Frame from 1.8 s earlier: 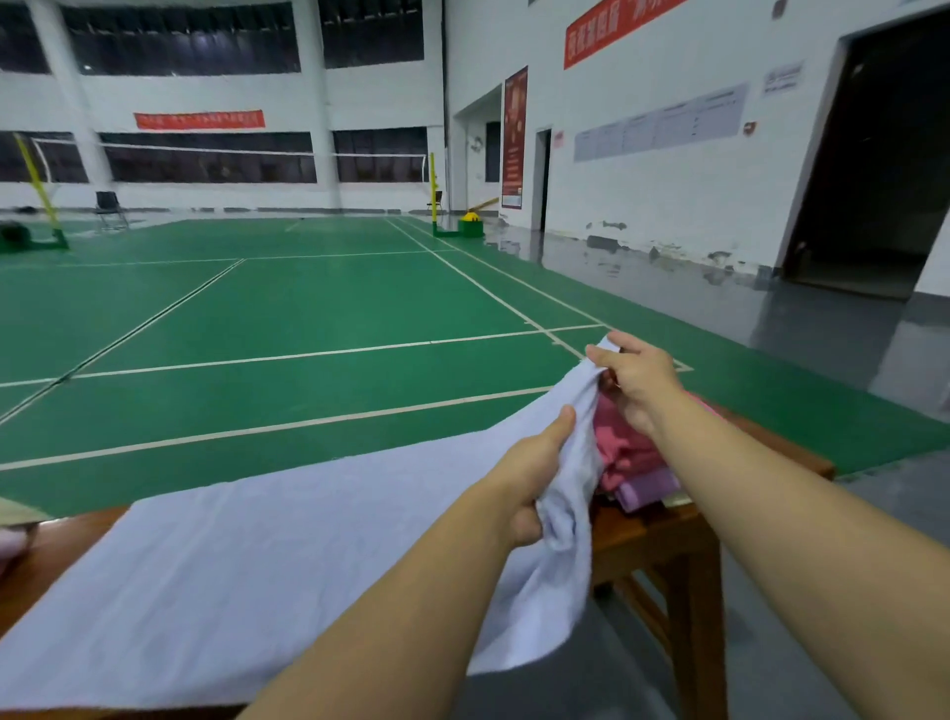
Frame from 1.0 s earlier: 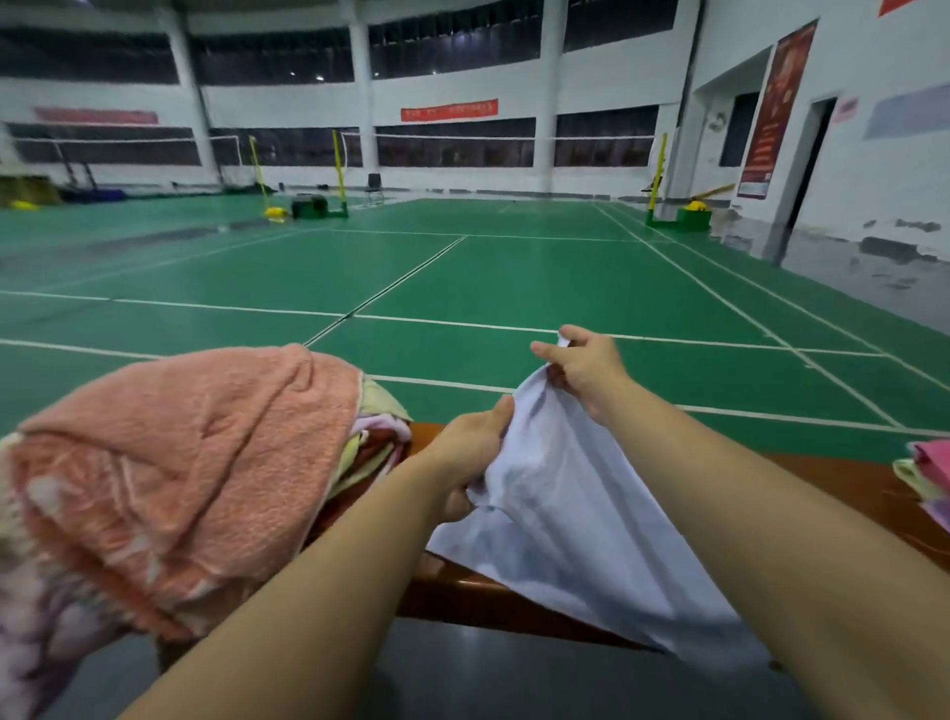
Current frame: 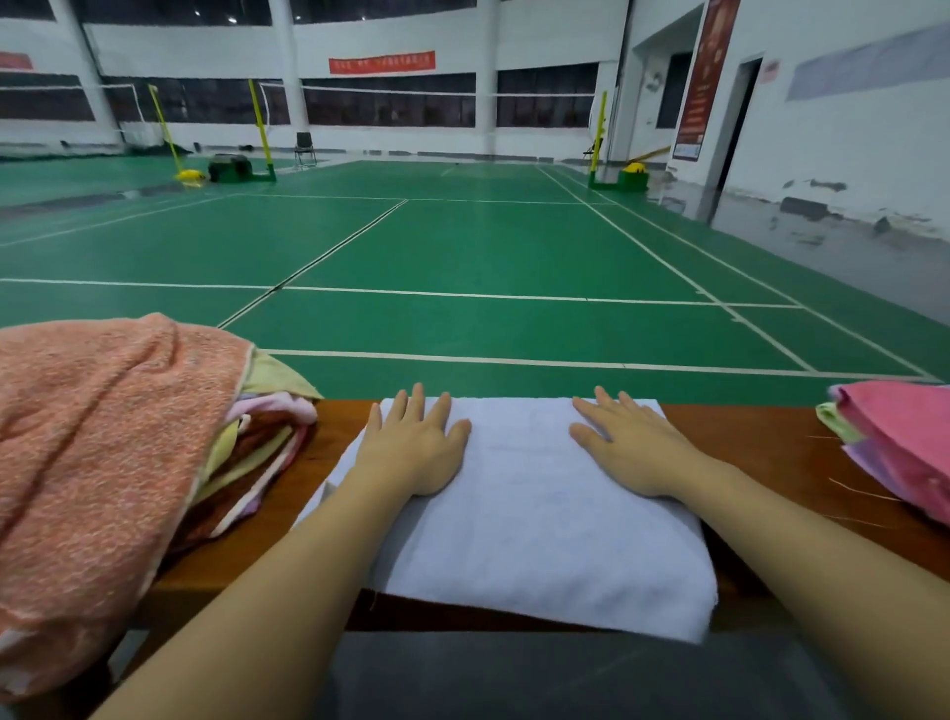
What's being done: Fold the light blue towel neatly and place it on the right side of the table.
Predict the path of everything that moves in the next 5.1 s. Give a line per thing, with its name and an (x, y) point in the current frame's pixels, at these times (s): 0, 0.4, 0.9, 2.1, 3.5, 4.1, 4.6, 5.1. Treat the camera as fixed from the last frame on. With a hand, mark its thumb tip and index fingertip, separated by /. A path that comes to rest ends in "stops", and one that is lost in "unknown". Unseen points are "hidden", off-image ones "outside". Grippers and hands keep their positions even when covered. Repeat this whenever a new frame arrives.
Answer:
light blue towel: (527, 505) (542, 518) (528, 513) (543, 470) (541, 517) (548, 533) (547, 519) (546, 518)
left hand: (463, 418)/(444, 389) (465, 439)/(426, 413) (435, 444)/(389, 427) (398, 330)/(396, 310) (521, 466)/(483, 449) (552, 456)/(530, 413) (525, 418)/(505, 391) (504, 467)/(456, 485)
right hand: (573, 427)/(574, 396) (576, 433)/(566, 402) (591, 475)/(581, 432) (691, 360)/(703, 338) (578, 470)/(570, 456) (567, 484)/(558, 439) (609, 444)/(635, 442) (587, 469)/(628, 473)

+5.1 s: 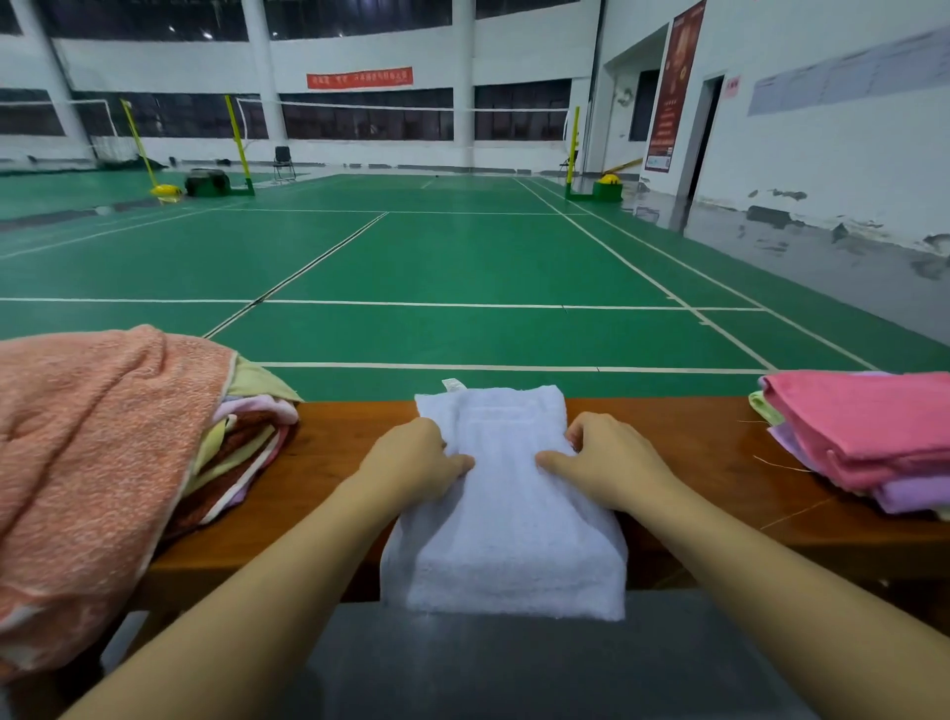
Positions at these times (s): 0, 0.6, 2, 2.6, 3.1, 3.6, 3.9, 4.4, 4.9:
light blue towel: (505, 497) (502, 463) (509, 455) (527, 455) (607, 445) (908, 364) (943, 411) (923, 421) (867, 404)
left hand: (469, 455)/(424, 471) (454, 363)/(431, 328) (444, 463)/(477, 433) (489, 424)/(465, 434) (558, 397)/(551, 403) (812, 317)/(801, 321) (828, 377)/(774, 348) (847, 383)/(820, 370) (532, 331)/(511, 309)
right hand: (541, 452)/(577, 456) (557, 394)/(570, 378) (547, 449)/(550, 451) (549, 426)/(583, 438) (624, 404)/(630, 400) (890, 321)/(874, 312) (936, 360)/(924, 373) (891, 370)/(873, 367) (558, 317)/(556, 304)

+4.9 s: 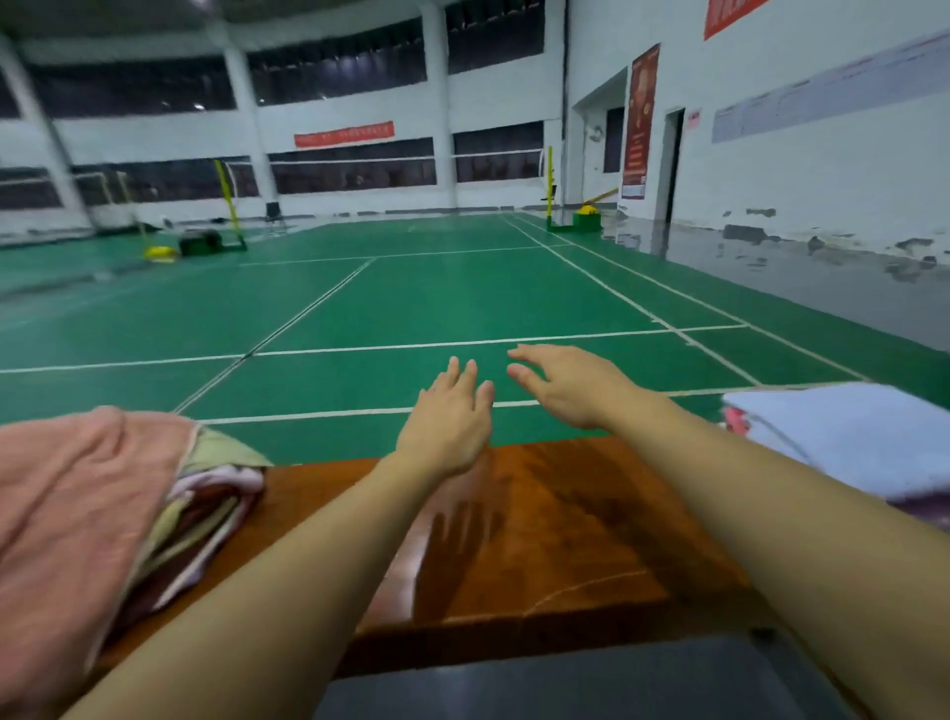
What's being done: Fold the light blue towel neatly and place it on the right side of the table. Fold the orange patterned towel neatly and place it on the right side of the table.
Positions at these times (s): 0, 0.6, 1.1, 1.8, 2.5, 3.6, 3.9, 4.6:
orange patterned towel: (74, 542) outside outside (417, 575) (456, 572) (467, 537) (482, 553) (466, 561)
left hand: (486, 384)/(468, 361) (62, 470)/(36, 461) (114, 426)/(100, 427) (444, 482)/(423, 469) (496, 498)/(443, 462) (450, 499)/(415, 457) (427, 516)/(422, 462) (358, 536)/(358, 479)
right hand: (510, 369)/(511, 353) (166, 440)/(193, 459) (177, 382)/(168, 365) (565, 459)/(556, 447) (497, 460)/(489, 445) (569, 471)/(594, 446) (594, 469)/(632, 470) (564, 479)/(574, 447)

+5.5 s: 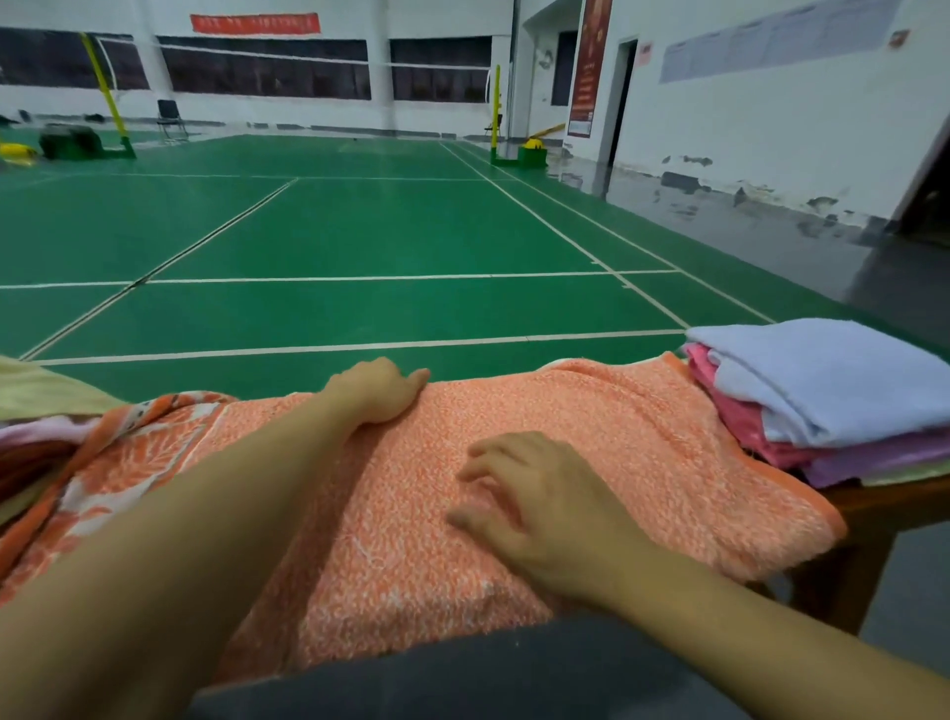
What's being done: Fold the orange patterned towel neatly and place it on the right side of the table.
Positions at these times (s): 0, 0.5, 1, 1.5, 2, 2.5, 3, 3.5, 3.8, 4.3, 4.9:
orange patterned towel: (430, 497) (410, 490) (405, 493) (410, 477) (412, 483) (411, 477) (410, 474) (409, 458) (413, 413) (386, 388) (330, 259)
left hand: (423, 370)/(388, 389) (429, 371)/(409, 364) (425, 362)/(407, 388) (418, 345)/(408, 350) (422, 349)/(412, 353) (421, 347)/(411, 353) (420, 347)/(411, 353) (412, 340)/(405, 336) (383, 277)/(386, 268) (230, 208)/(222, 191) (121, 58)/(92, 3)
right hand: (449, 505)/(460, 481) (441, 614)/(466, 555) (465, 608)/(478, 582) (480, 525)/(487, 552) (467, 601)/(507, 554) (474, 534)/(479, 560) (473, 583)/(494, 560) (472, 545)/(492, 537) (534, 414)/(546, 415) (553, 298)/(560, 266) (539, 140)/(558, 112)

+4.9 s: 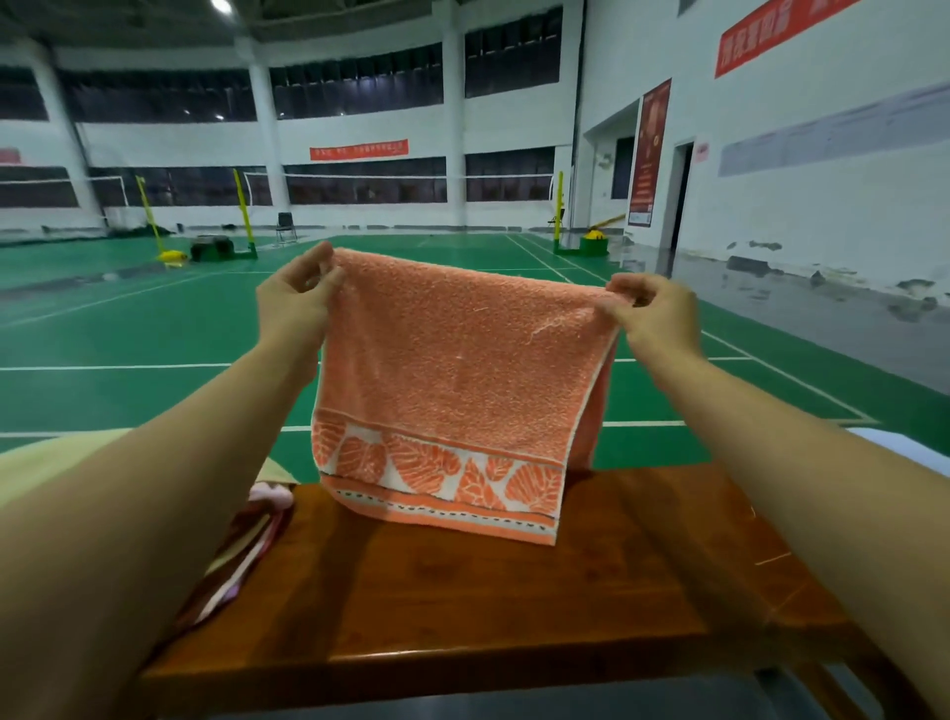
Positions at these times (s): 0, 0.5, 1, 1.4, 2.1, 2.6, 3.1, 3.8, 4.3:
orange patterned towel: (457, 389) (463, 384) (497, 370) (541, 313) (516, 584) (523, 581) (514, 582) (521, 569) (507, 482)
left hand: (345, 271)/(334, 243) (343, 246)/(331, 228) (346, 207)/(324, 191) (307, 88)/(303, 66) (436, 453)/(394, 434) (505, 503)/(474, 471) (443, 496)/(388, 488) (432, 467)/(394, 454) (382, 385)/(360, 359)
right hand: (596, 301)/(609, 280) (626, 284)/(628, 268) (690, 209)/(705, 189) (822, 95)/(801, 74) (587, 451)/(596, 434) (553, 503)/(563, 473) (564, 497)/(607, 460) (618, 487)/(650, 462) (641, 412)/(658, 375)

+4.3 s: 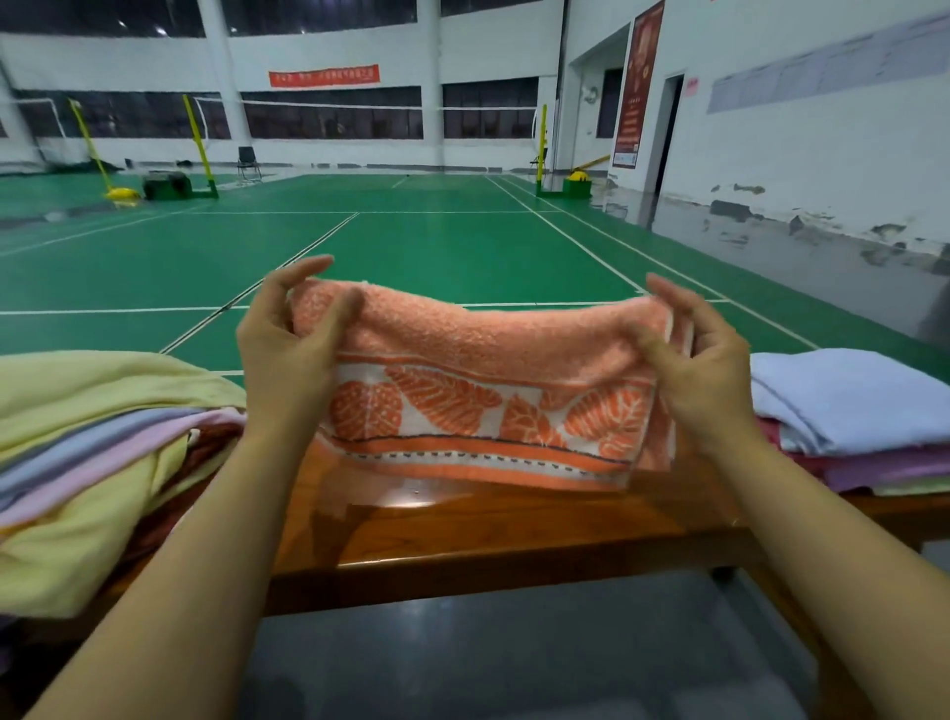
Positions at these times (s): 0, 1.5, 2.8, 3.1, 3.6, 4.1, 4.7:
orange patterned towel: (490, 389) (504, 511) (495, 400) (497, 446) (498, 481) (498, 459) (593, 380)
left hand: (353, 292)/(327, 263) (450, 425)/(420, 429) (434, 345)/(370, 271) (427, 374)/(385, 327) (507, 483)/(500, 476) (457, 416)/(395, 437) (574, 355)/(549, 357)
right hand: (629, 319)/(648, 283) (519, 433)/(537, 430) (543, 359)/(562, 317) (521, 392)/(544, 384) (503, 435)/(503, 441) (528, 410)/(551, 424) (621, 348)/(621, 341)

